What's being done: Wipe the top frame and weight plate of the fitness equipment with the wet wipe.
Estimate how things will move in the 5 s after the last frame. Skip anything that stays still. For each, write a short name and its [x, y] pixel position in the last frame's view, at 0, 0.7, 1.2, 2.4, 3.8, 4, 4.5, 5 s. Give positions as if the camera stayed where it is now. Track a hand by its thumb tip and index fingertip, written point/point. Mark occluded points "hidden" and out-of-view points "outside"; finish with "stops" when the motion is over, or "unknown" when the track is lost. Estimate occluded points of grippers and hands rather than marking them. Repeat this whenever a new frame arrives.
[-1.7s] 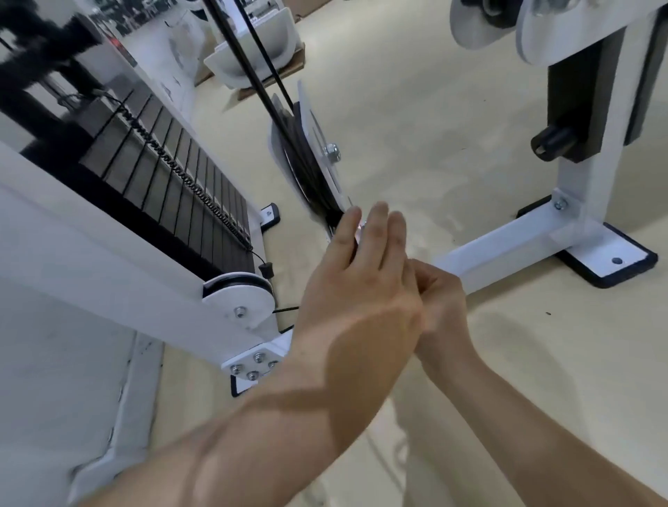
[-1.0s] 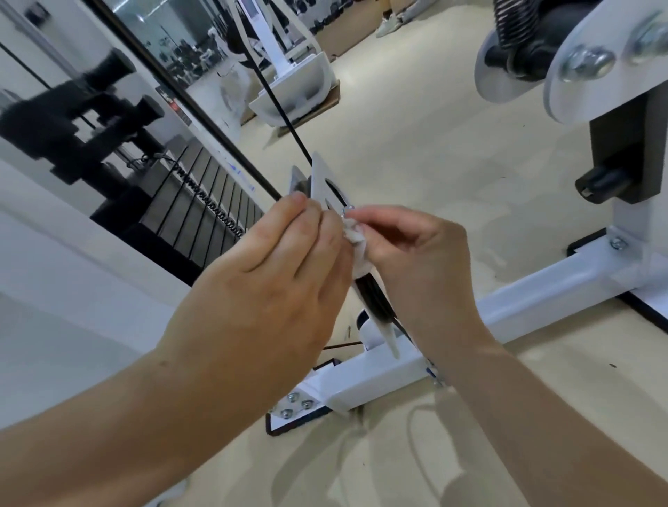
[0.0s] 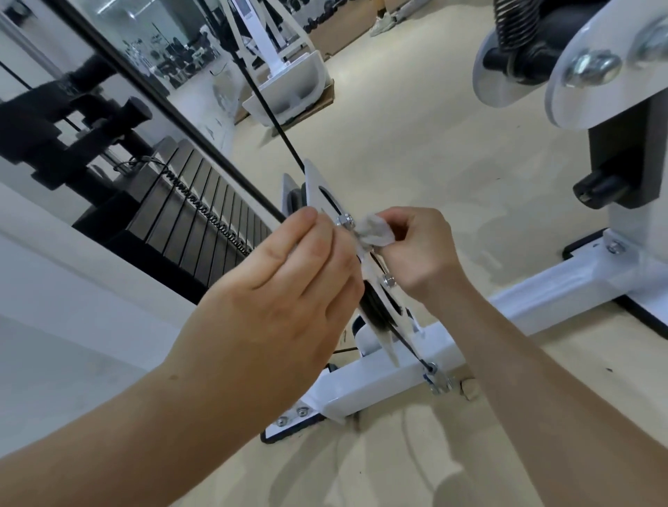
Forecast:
white wet wipe: [374, 232] [369, 236] [392, 268] [400, 290] hidden [395, 309] [385, 364] [396, 360]
white double pulley block: [355, 256] [341, 246] [345, 245] [339, 247] [345, 252] [346, 253] [355, 255] [381, 237]
left hand: [320, 271]/[315, 227] [360, 303]/[366, 247] [373, 326]/[376, 263] [371, 331]/[384, 276] [334, 296]/[355, 234] [328, 305]/[355, 246] [320, 357]/[372, 311] [374, 389]/[392, 354]
right hand: [374, 236]/[357, 231] [366, 230]/[374, 264] [396, 274]/[386, 259] [402, 303]/[375, 282] [384, 263]/[357, 241] [402, 305]/[388, 311] [398, 359]/[384, 352] [440, 396]/[423, 409]

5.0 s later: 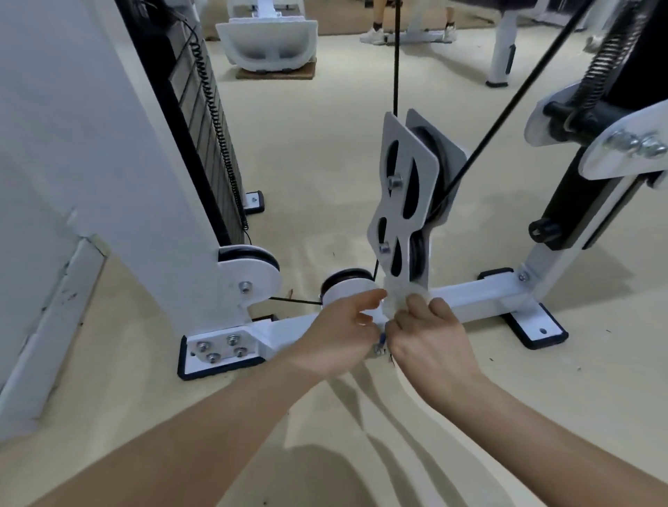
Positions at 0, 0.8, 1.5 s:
white wet wipe: [395, 306] [156, 278] [145, 307]
white double pulley block: [412, 204] [401, 228] [401, 228]
left hand: [369, 326]/[397, 299] [162, 288]/[151, 299] [143, 287]/[149, 289]
right hand: [426, 338]/[410, 346] [163, 276]/[161, 270] [136, 318]/[173, 324]

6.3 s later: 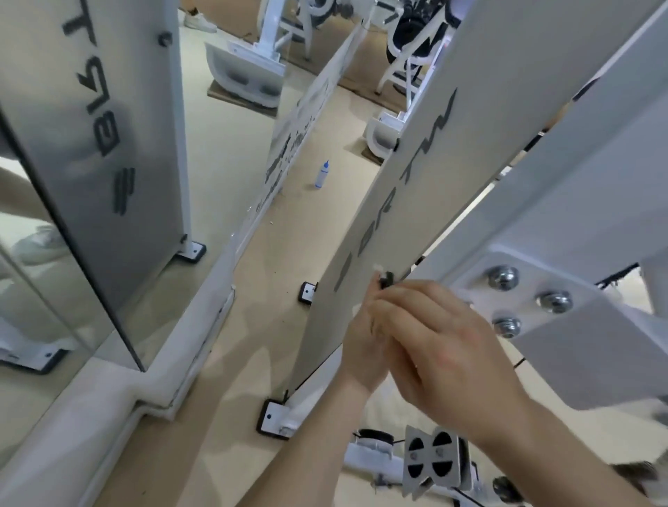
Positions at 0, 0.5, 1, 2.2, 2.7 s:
white wet wipe: [378, 274] [399, 294] [424, 317] [627, 28] outside
right hand: [393, 327]/[376, 310] [430, 290]/[419, 290] [478, 343]/[438, 271] [475, 272]/[455, 227] [592, 197]/[605, 154]

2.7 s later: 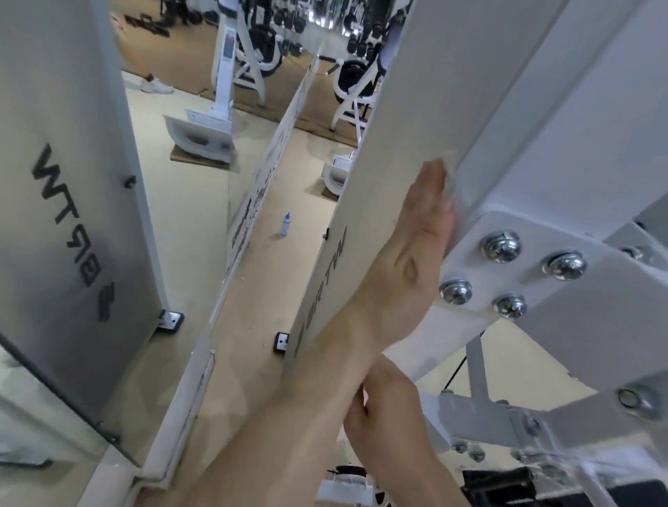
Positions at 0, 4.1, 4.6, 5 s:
white wet wipe: [450, 180] outside outside outside
left hand: [437, 195]/[435, 164] outside unknown
right hand: [356, 380]/[339, 381] outside outside [589, 2]/[558, 24]

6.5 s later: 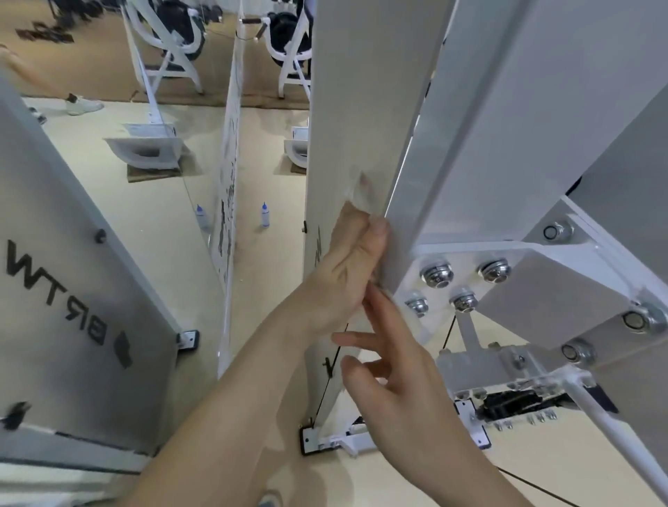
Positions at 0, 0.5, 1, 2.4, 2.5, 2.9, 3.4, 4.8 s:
white wet wipe: [358, 194] [354, 256] [341, 355] [371, 503] outside outside outside outside
left hand: [384, 218]/[386, 186] [354, 261]/[372, 241] [368, 365]/[373, 359] [368, 475]/[389, 497] outside/[379, 492] outside outside outside
right hand: [350, 352]/[349, 272] [360, 344]/[342, 298] [394, 378]/[379, 354] [370, 443]/[358, 440] [371, 451]/[354, 456] outside outside outside

